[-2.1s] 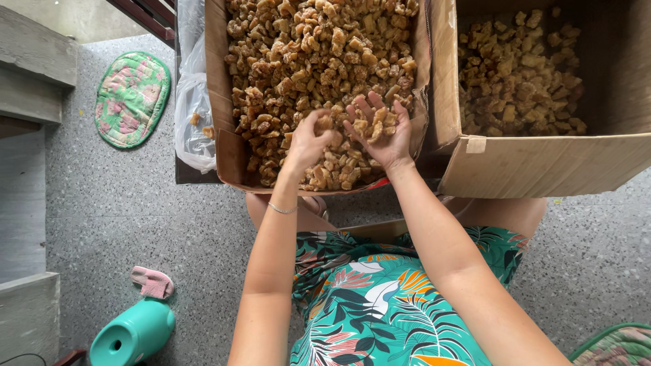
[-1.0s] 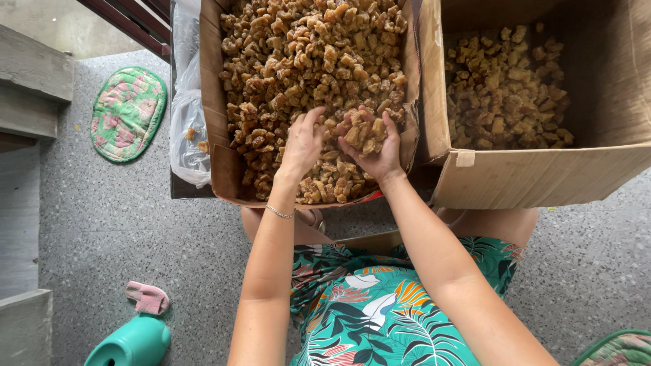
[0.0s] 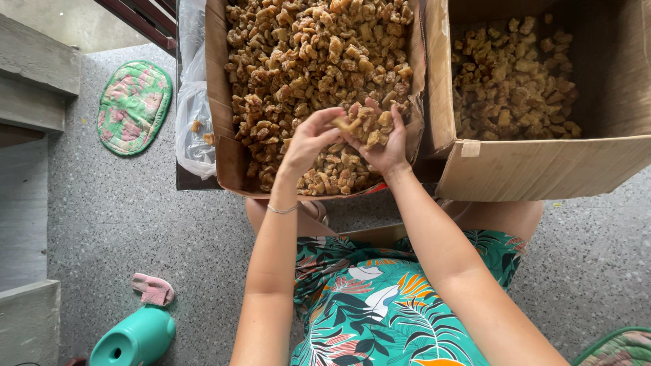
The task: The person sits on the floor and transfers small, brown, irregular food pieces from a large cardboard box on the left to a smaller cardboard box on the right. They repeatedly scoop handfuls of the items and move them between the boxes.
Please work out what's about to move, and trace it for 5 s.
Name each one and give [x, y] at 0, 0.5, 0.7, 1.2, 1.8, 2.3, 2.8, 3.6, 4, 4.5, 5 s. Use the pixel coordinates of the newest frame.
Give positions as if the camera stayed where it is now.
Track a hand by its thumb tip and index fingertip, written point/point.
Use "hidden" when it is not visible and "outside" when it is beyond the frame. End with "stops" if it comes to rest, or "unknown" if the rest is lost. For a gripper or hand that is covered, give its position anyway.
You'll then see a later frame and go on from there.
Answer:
handful of brown food pieces: [372, 125] [375, 123] [424, 79] hidden hidden hidden hidden hidden hidden hidden hidden
handful of brown food pieces: hidden hidden hidden hidden hidden hidden [392, 133] [367, 128] [364, 130] [357, 138] [356, 137]
left hand: [337, 130]/[341, 109] [303, 136]/[300, 125] [316, 138]/[312, 122] [319, 127]/[320, 118] [333, 146]/[331, 128] [369, 109]/[368, 82] [343, 149]/[334, 139] [369, 95]/[380, 105] [358, 124]/[364, 117] [358, 122]/[357, 120] [351, 104]/[358, 103]
right hand: [396, 106]/[370, 100] [399, 98]/[379, 99] [463, 47]/[432, 52] [541, 43]/[548, 24] [385, 123]/[379, 115] [396, 112]/[382, 124] [403, 110]/[393, 116] [393, 102]/[357, 107] [379, 108]/[349, 115] [387, 106]/[340, 111] [391, 109]/[346, 113]

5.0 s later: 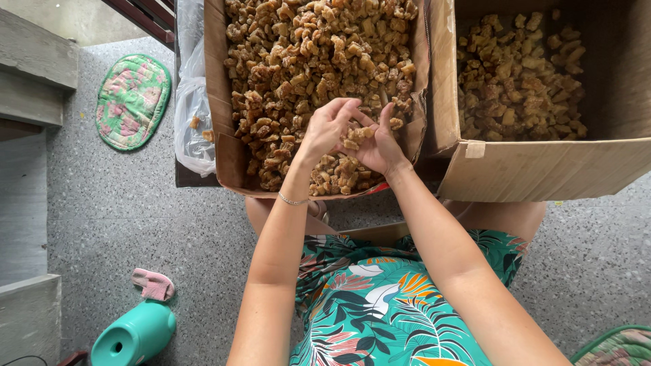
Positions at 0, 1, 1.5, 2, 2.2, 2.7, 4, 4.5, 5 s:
handful of brown food pieces: [357, 136] [371, 128] stops
left hand: [352, 104]/[359, 102] [352, 167]/[344, 137] [346, 161]/[337, 140] [355, 120]/[357, 114] [374, 110]/[372, 98] [330, 108]/[334, 98] [332, 101]/[335, 98] [352, 111]/[355, 101] [346, 111]/[352, 104]
right hand: [392, 108]/[347, 112] [378, 113]/[375, 102] [404, 104]/[369, 99] [399, 106]/[364, 104] [395, 106]/[363, 108] [395, 105]/[368, 100] stops

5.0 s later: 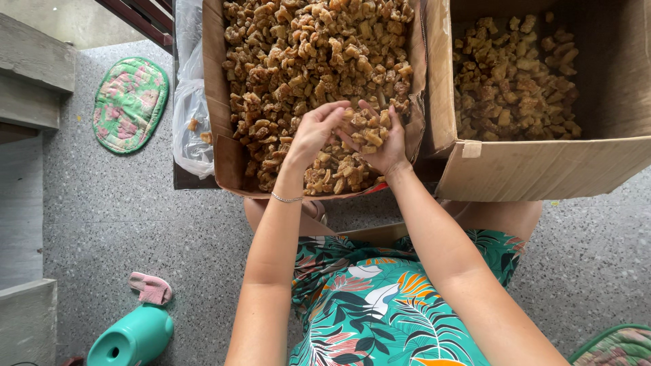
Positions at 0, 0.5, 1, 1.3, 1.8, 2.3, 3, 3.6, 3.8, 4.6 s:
handful of brown food pieces: [367, 129] [368, 133] [388, 117] [565, 37] hidden hidden hidden hidden hidden hidden
handful of brown food pieces: hidden hidden hidden hidden hidden hidden [363, 134] [354, 141] [353, 138] [354, 144]
left hand: [344, 110]/[349, 103] [352, 97]/[364, 90] [343, 163]/[328, 139] [372, 189]/[353, 132] [344, 170]/[335, 139] [342, 165]/[340, 149] [348, 130]/[358, 112] [332, 110]/[333, 117] [335, 119]/[335, 114] [339, 120]/[337, 113]
right hand: [393, 106]/[361, 100] [389, 106]/[360, 105] [409, 80]/[384, 88] outside [537, 15]/[548, 4] [370, 109]/[360, 107] [379, 104]/[348, 103] [354, 120]/[345, 112] [357, 118]/[348, 107] [351, 118]/[343, 123]

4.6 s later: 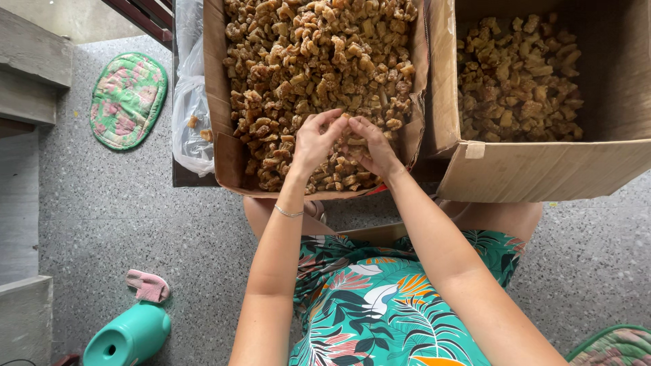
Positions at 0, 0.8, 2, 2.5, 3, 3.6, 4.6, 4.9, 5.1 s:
handful of brown food pieces: [355, 145] [356, 149] [371, 135] [357, 147] [352, 143] [352, 143] [366, 137] stops
left hand: [340, 121]/[338, 113] [342, 133]/[342, 125] [325, 123]/[332, 127] [345, 133]/[337, 117] [328, 120]/[340, 129] [325, 119]/[333, 125] [354, 127]/[358, 121] [351, 113]/[356, 106] [296, 124]/[305, 121]
right hand: [353, 119]/[344, 124] [351, 124]/[341, 134] [379, 109]/[369, 115] [352, 124]/[344, 123] [351, 127]/[343, 123] [349, 129]/[345, 124] [391, 106]/[356, 111] [388, 106]/[358, 117] [372, 113]/[363, 115]

